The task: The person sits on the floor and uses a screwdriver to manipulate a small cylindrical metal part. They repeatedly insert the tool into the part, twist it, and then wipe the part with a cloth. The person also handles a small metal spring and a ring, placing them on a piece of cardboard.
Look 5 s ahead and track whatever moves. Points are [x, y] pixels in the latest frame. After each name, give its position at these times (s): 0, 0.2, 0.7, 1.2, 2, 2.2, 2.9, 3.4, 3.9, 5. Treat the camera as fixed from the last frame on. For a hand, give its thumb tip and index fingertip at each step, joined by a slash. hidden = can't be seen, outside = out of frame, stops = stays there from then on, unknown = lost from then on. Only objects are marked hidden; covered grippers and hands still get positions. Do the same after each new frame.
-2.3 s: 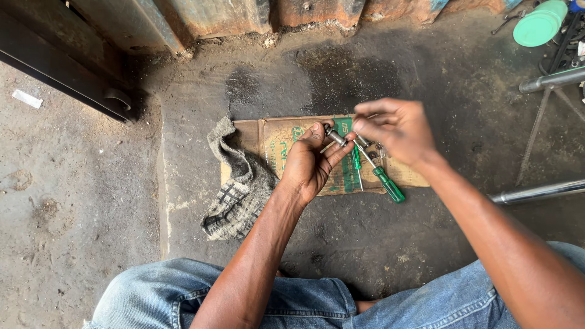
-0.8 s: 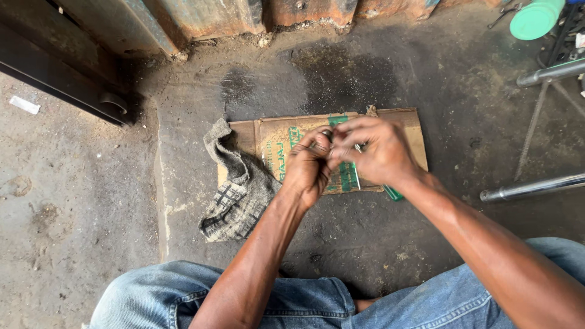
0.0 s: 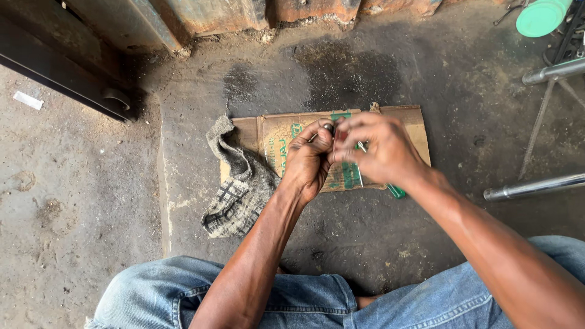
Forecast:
small reddish piece of sandpaper: [341, 135] [335, 139] [338, 136] [335, 136] [340, 120] [334, 127] [336, 129] [337, 130] stops
left hand: [325, 129]/[332, 124] [322, 128]/[329, 125] [326, 128]/[331, 125] [324, 129]/[330, 125] [321, 131]/[322, 137] [316, 131]/[325, 127] [313, 125]/[327, 120] [312, 127]/[320, 125] [316, 126]/[322, 129] [320, 128]/[326, 129]
right hand: [338, 159]/[344, 153] [330, 161]/[333, 157] [337, 155]/[337, 155] [334, 152]/[337, 151] [337, 137]/[339, 135] [335, 142]/[336, 140] [359, 121]/[359, 109] [335, 151]/[335, 140] [334, 150]/[333, 140] [338, 149]/[341, 145]

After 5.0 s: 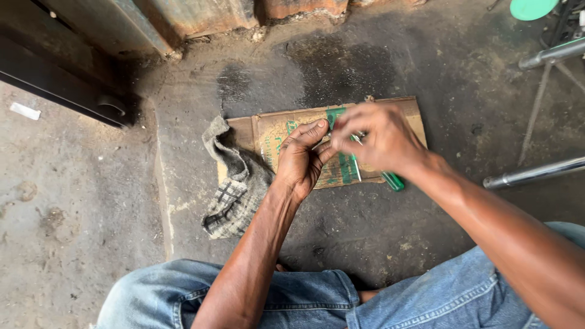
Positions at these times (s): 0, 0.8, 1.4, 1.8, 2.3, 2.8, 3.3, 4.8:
small cylindrical metal part: hidden hidden hidden [333, 132] [324, 125] stops
small reddish piece of sandpaper: [337, 126] [336, 120] [336, 128] [336, 133] [336, 140] [335, 131] [336, 124] [334, 125]
right hand: [335, 144]/[338, 140] [334, 141]/[335, 136] [330, 144]/[332, 141] [352, 121]/[352, 112] [335, 151]/[330, 131] [332, 149]/[332, 138] [335, 137]/[337, 132] [333, 138]/[337, 136]

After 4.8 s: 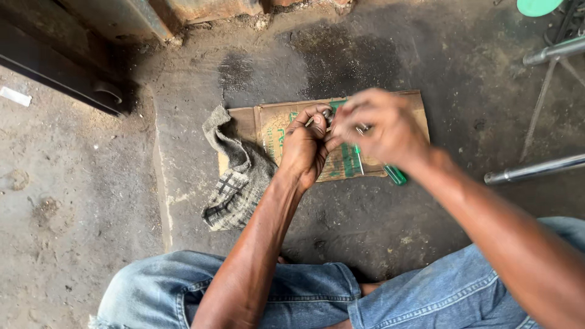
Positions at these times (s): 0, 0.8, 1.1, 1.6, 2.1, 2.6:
right hand: [336, 130]/[340, 128] [331, 148]/[333, 142] [331, 146]/[332, 138] [337, 130]/[337, 121] [335, 134]/[339, 131] [334, 146]/[336, 140]

